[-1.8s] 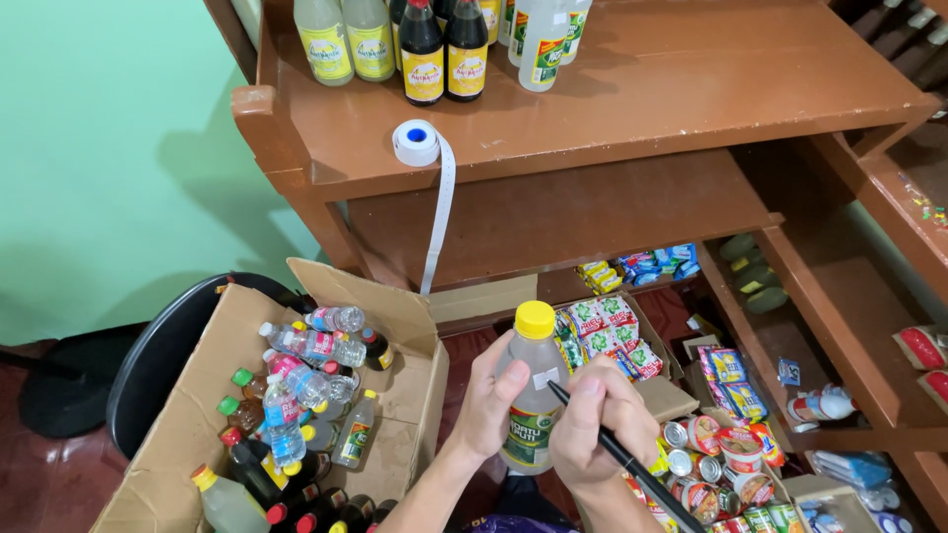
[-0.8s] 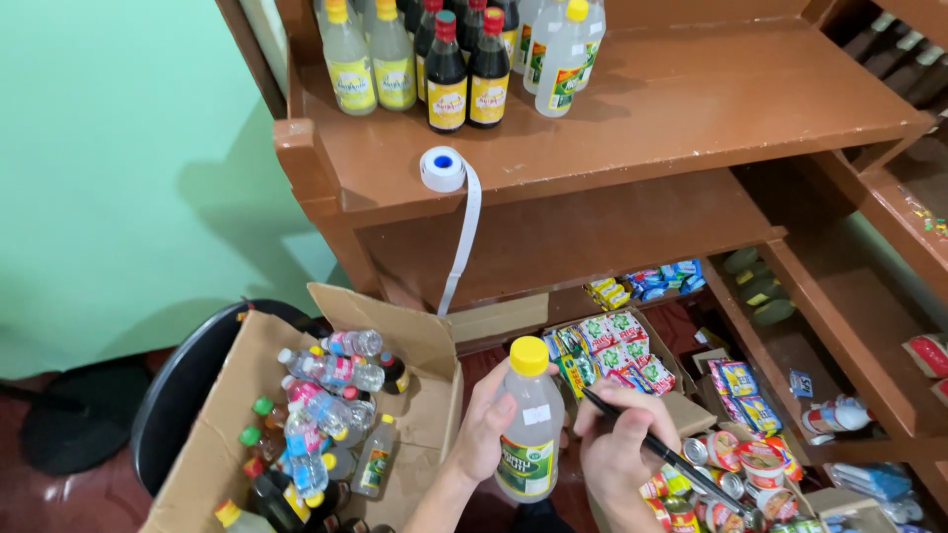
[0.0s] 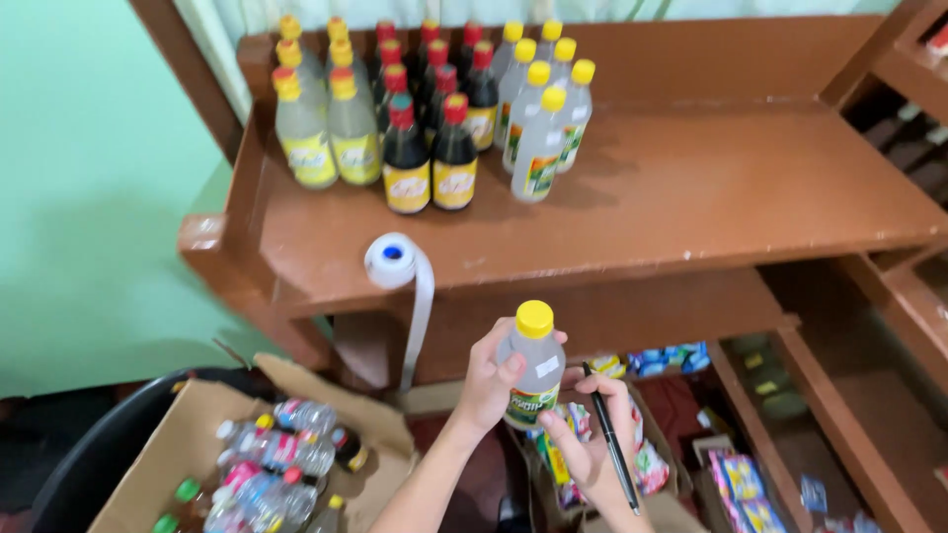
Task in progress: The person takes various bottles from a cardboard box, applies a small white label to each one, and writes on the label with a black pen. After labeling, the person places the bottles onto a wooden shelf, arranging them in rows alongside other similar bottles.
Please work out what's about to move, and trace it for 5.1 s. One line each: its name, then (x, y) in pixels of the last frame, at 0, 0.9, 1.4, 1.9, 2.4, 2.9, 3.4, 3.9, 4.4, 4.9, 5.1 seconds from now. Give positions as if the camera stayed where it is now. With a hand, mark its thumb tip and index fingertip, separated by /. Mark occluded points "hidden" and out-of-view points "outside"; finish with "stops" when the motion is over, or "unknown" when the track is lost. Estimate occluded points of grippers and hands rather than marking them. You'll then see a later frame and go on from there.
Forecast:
clear bottle with yellow cap and green label: (530, 370) (591, 166) (575, 149) (575, 152) (576, 147) (574, 147) (565, 152) stops
black pen: (612, 441) (611, 208) (587, 197) (593, 182) (596, 181) (594, 181) (640, 224) (585, 376) (505, 448) (495, 450) (501, 458)
left hand: (519, 354)/(542, 327) (546, 194)/(505, 147) (526, 190)/(505, 144) (532, 195)/(503, 153) (495, 163)/(478, 152) (501, 158)/(487, 145) (496, 221)/(482, 200) (419, 335)/(390, 316) (436, 339)/(441, 335) (457, 410)/(470, 396) (453, 402)/(460, 396)
right hand: (545, 415)/(579, 386) (568, 206)/(601, 186) (550, 191)/(582, 172) (553, 197)/(578, 166) (559, 192)/(583, 166) (560, 188)/(581, 165) (626, 193)/(625, 195) (562, 346)/(563, 347) (462, 437)/(483, 420) (458, 439)/(493, 408) (476, 421)/(513, 411)

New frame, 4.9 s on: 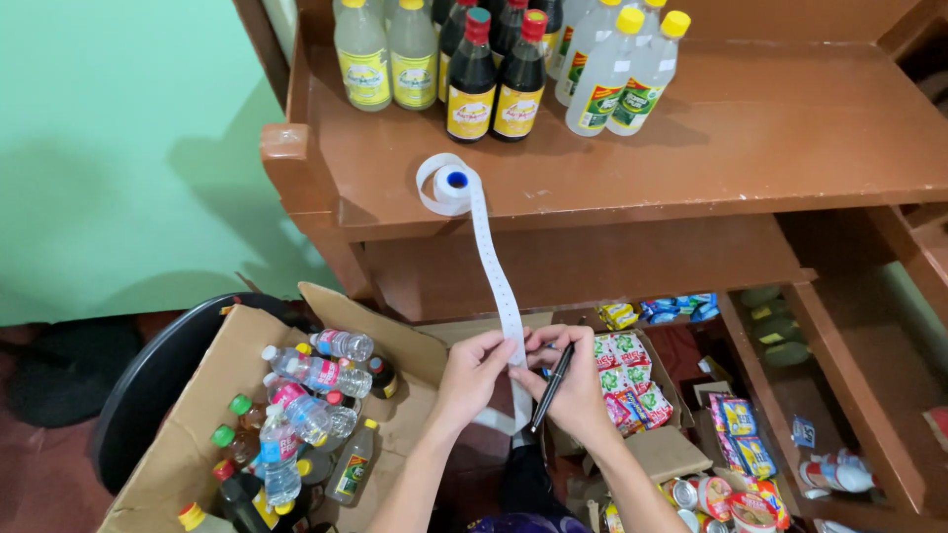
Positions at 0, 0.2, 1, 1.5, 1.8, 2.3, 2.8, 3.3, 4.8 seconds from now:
black pen: (552, 385) (562, 391) (593, 349) (497, 417) (461, 472) (475, 500) outside outside outside
cloudy bottle with yellow label and orange-topped cap: (204, 521) (204, 521) (204, 521) (204, 521) (204, 521) (204, 521) (204, 521) (204, 521) outside
small white sticker: hidden hidden (556, 315) (483, 366) (440, 409) (430, 472) (423, 528) outside outside
left hand: (515, 345)/(525, 334) (510, 337)/(516, 333) (525, 346)/(522, 323) (478, 372)/(482, 367) (437, 411)/(442, 405) (418, 485)/(420, 473) outside outside outside/(326, 517)
right hand: (514, 373)/(552, 345) (536, 355)/(578, 347) (560, 323)/(587, 322) (485, 377)/(508, 380) (443, 429)/(461, 434) (446, 470)/(473, 465) (439, 531)/(462, 522) outside outside

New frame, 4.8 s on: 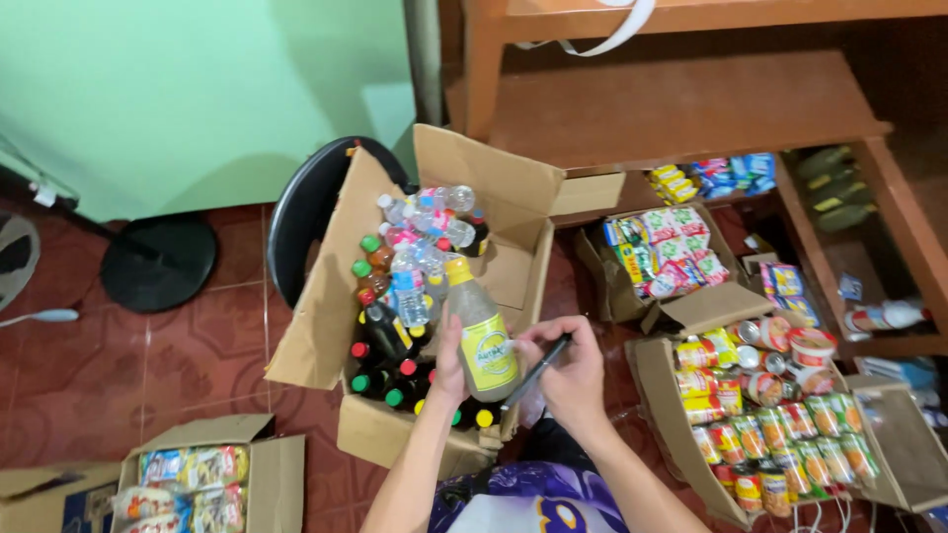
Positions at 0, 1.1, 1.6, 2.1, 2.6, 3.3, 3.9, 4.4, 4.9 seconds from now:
black pen: (536, 372) (630, 358) (686, 375) (668, 496) (668, 497) (664, 490) (674, 402) (651, 258) (662, 75)
cloudy bottle with yellow label and orange-topped cap: (481, 335) (557, 352) (564, 373) (574, 378) (572, 385) (564, 387) (563, 360) (583, 202) (606, 36)
left hand: (448, 319)/(484, 309) (533, 327)/(560, 295) (537, 342)/(570, 313) (541, 347)/(580, 318) (540, 356)/(580, 324) (533, 354)/(573, 320) (535, 341)/(566, 305) (564, 201)/(589, 162) (514, 33)/(538, 15)
right hand: (524, 346)/(549, 338) (605, 335)/(628, 335) (689, 353)/(666, 340) (608, 417)/(629, 439) (626, 404)/(640, 448) (624, 399)/(637, 449) (642, 354)/(619, 354) (578, 246)/(613, 220) (596, 82)/(638, 55)

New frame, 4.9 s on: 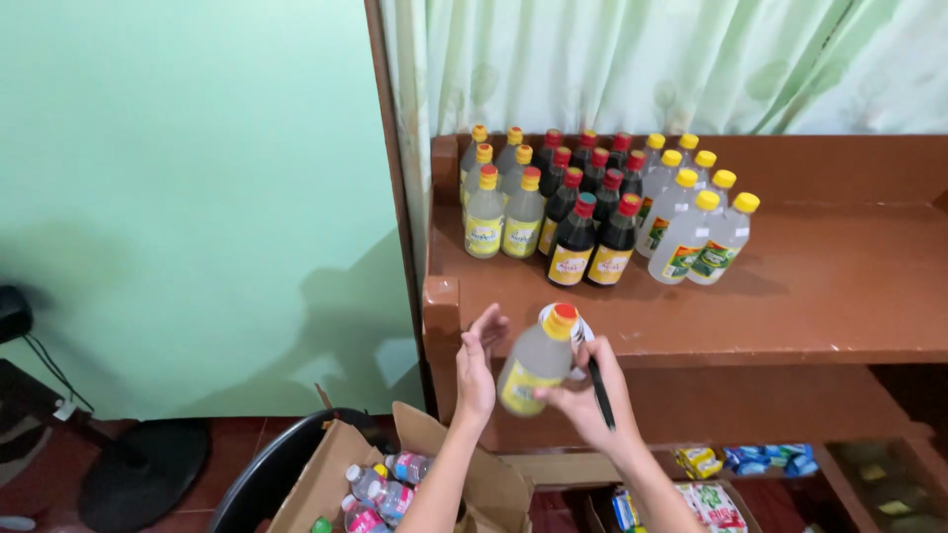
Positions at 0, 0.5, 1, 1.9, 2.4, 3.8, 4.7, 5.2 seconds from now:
black pen: (600, 389) (540, 271) (543, 281) (629, 407) (628, 422) outside (639, 525) outside
roll of white labels with blue core: (578, 329) (578, 329) (578, 329) (578, 329) (564, 320) (562, 328) (556, 319) (545, 317)
cloudy bottle with yellow label and orange-topped cap: (536, 363) (506, 259) (515, 239) (528, 235) stops
small white sticker: hidden hidden hidden hidden hidden hidden (600, 466) (485, 491)
left hand: (470, 333)/(499, 310) (508, 301)/(478, 267) (524, 276)/(497, 246) (549, 370)/(545, 366) (571, 452)/(567, 429) (584, 491)/(582, 482) (579, 497)/(563, 458) (485, 498)/(486, 493)
right hand: (538, 388)/(579, 366) (501, 278)/(531, 258) (516, 267)/(544, 258) (621, 363)/(632, 370) (592, 397)/(613, 396) (596, 492)/(607, 476) (610, 464)/(630, 476) (500, 506)/(513, 510)

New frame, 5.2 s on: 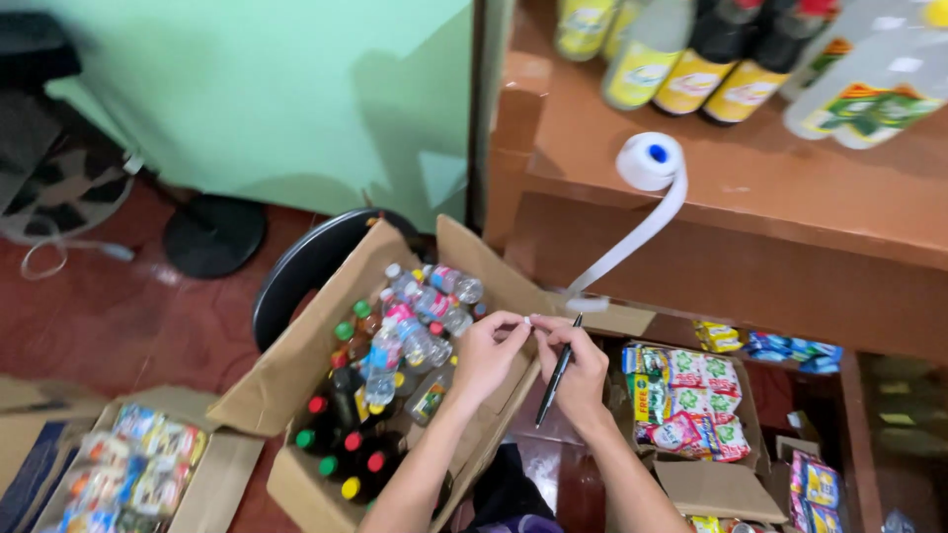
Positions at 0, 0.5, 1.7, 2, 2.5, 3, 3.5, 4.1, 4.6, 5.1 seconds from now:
black pen: (557, 373) (499, 394) outside outside outside outside outside outside outside outside
dark sauce bottle with red cap and red label: hidden (401, 480) (428, 499) (436, 483) (434, 461) (419, 491) outside outside outside outside
small white sticker: (527, 320) (463, 350) (446, 489) (447, 503) (473, 522) (486, 498) outside outside outside outside
left hand: (525, 326)/(526, 324) (455, 359)/(456, 354) (412, 507)/(441, 482) (425, 510)/(445, 486) (431, 455)/(442, 436) (438, 410)/(470, 426) outside/(460, 449) outside/(470, 480) outside/(463, 464) outside/(458, 460)
right hand: (540, 335)/(552, 340) (475, 359)/(494, 361) (453, 510)/(466, 505) (449, 528)/(463, 524) outside (389, 522)/outside outside outside outside outside

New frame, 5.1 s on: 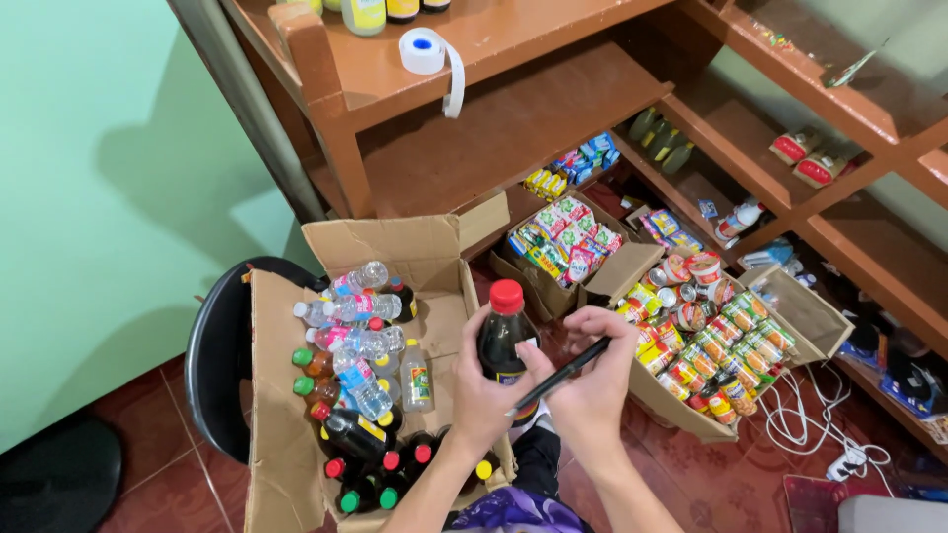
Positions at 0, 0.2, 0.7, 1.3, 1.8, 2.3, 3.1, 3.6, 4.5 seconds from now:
black pen: (560, 376) (587, 359) (678, 425) (653, 445) (656, 459) (659, 458) (674, 410) (718, 269) (706, 136)
dark sauce bottle with red cap and red label: (507, 349) (520, 364) (531, 364) (539, 374) (544, 377) (546, 376) (551, 364) (620, 265) (629, 158)
small white sticker: (529, 345) (530, 363) (541, 358) (549, 369) (558, 374) (559, 373) (556, 362) (620, 265) (640, 163)
left hand: (540, 358)/(494, 305) (548, 380)/(512, 311) (560, 381)/(522, 315) (515, 360)/(521, 319) (522, 364)/(528, 322) (525, 365)/(528, 322) (522, 345)/(537, 313) (599, 244)/(602, 234) (625, 147)/(609, 145)
right hand: (528, 345)/(585, 327) (535, 357)/(576, 317) (681, 386)/(600, 366) (608, 361)/(607, 393) (618, 367)/(616, 403) (612, 367)/(615, 410) (637, 351)/(636, 383) (696, 245)/(675, 241) (639, 140)/(654, 110)

